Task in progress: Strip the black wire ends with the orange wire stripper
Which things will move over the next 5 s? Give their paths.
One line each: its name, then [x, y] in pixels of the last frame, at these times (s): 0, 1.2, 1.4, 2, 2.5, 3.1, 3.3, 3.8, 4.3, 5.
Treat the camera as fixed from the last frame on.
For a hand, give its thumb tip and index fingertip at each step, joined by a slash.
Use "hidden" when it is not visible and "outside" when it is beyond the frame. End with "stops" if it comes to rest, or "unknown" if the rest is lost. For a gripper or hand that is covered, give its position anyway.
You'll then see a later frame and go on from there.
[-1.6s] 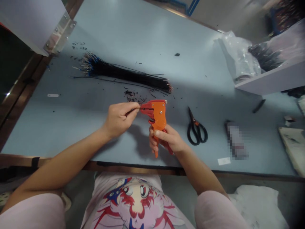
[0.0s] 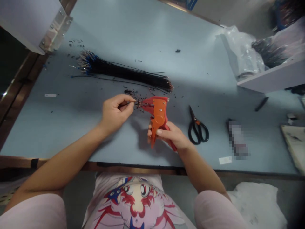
single black wire: [127, 104] [132, 108] [132, 110] [132, 110] [123, 101] [131, 108] [132, 109] [132, 109] [132, 111] [124, 102]
left hand: [132, 103]/[134, 103] [137, 108]/[139, 109] [138, 108]/[140, 109] [137, 109]/[139, 112] [130, 100]/[132, 100] [137, 107]/[139, 107] [138, 108]/[140, 109] [138, 109]/[140, 110] [137, 110]/[139, 114] [132, 101]/[133, 100]
right hand: [156, 131]/[150, 127] [155, 131]/[151, 133] [155, 131]/[152, 134] [157, 126]/[158, 135] [154, 128]/[149, 128] [159, 133]/[150, 131] [158, 132]/[150, 132] [157, 130]/[152, 134] [156, 129]/[160, 138] [156, 125]/[152, 124]

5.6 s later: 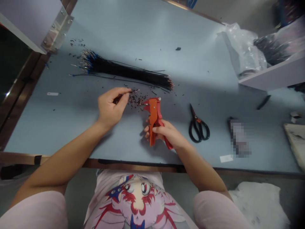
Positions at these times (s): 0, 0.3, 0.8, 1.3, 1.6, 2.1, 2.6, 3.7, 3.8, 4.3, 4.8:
orange wire stripper: [154, 116] [159, 113] [159, 114] [159, 115] [160, 115] [162, 116] [162, 117] [156, 115] [156, 115] [161, 111] [167, 107]
single black wire: [122, 96] [122, 97] [124, 100] [131, 104] [132, 107] [133, 107] [133, 108] [124, 99] [124, 99] [108, 85] [125, 96]
left hand: [127, 93]/[131, 92] [130, 96]/[130, 96] [131, 98]/[132, 100] [137, 104]/[139, 105] [139, 106]/[141, 106] [139, 107]/[141, 107] [139, 107]/[142, 108] [130, 98]/[133, 97] [131, 98]/[133, 97] [115, 82]/[115, 84] [128, 95]/[134, 93]
right hand: [152, 128]/[148, 122] [154, 130]/[150, 122] [154, 129]/[151, 122] [156, 135]/[150, 128] [156, 132]/[150, 130] [158, 131]/[152, 132] [160, 129]/[154, 133] [156, 126]/[152, 125] [154, 126]/[150, 124] [156, 122]/[154, 118] [159, 121]/[154, 113]

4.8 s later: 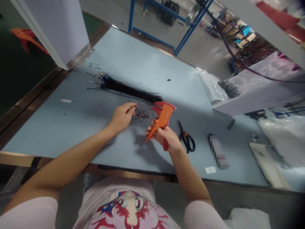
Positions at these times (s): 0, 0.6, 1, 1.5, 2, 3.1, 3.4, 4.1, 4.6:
orange wire stripper: [163, 119] [159, 128] [158, 128] [158, 128] [160, 128] [161, 123] [160, 123] [160, 122] [143, 140]
single black wire: [131, 109] [143, 123] [143, 125] [142, 127] [142, 127] [134, 115] [133, 113] [131, 111] [100, 86]
left hand: [134, 108]/[139, 107] [150, 125]/[149, 125] [153, 127]/[154, 126] [152, 128]/[153, 127] [150, 129]/[153, 128] [140, 115]/[141, 115] [140, 113]/[140, 113] [138, 110]/[139, 111] [104, 83]/[104, 84]
right hand: [157, 129]/[153, 124] [157, 132]/[151, 132] [161, 134]/[152, 135] [161, 132]/[154, 136] [162, 133]/[155, 138] [162, 126]/[155, 127] [159, 128]/[154, 127] [157, 129]/[152, 125] [149, 151]/[139, 148]

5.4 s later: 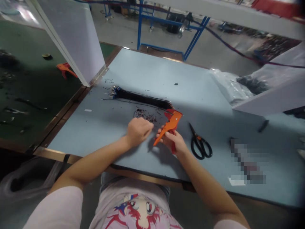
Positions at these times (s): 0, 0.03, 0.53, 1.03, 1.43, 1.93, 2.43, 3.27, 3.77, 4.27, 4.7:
single black wire: [147, 131] [149, 134] [155, 136] [148, 129] [137, 121] stops
left hand: [151, 127]/[151, 127] [153, 131]/[153, 131] [157, 138]/[156, 136] [146, 129]/[148, 129] [136, 111]/[136, 110] [125, 103]/[125, 100] [132, 96]/[133, 94] [133, 102]/[135, 95] [110, 96]/[100, 90] unknown

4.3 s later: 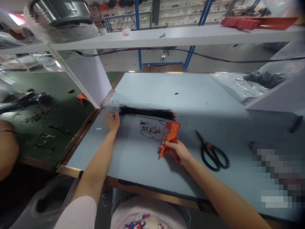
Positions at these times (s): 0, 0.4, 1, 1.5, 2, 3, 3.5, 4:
orange wire stripper: [172, 136] [172, 136] [172, 136] [172, 136] [168, 137] [168, 137] [167, 138] [166, 140]
single black wire: [143, 134] [143, 134] [143, 134] [151, 147] [155, 148] [146, 138] stops
right hand: [164, 142]/[166, 139] [164, 142]/[166, 139] [165, 142]/[166, 139] [164, 143]/[165, 140] [163, 146]/[162, 142] [163, 144]/[163, 141] [163, 144]/[162, 141] [162, 150]/[160, 146]

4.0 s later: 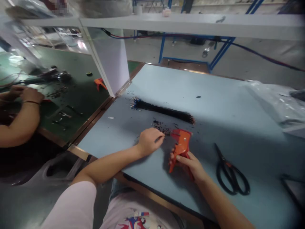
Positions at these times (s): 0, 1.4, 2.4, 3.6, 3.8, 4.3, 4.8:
right hand: [175, 156]/[173, 150] [177, 163]/[174, 163] [180, 156]/[180, 160] [179, 159]/[174, 162] [178, 159]/[175, 163] [175, 164]/[177, 169] [174, 162]/[179, 169]

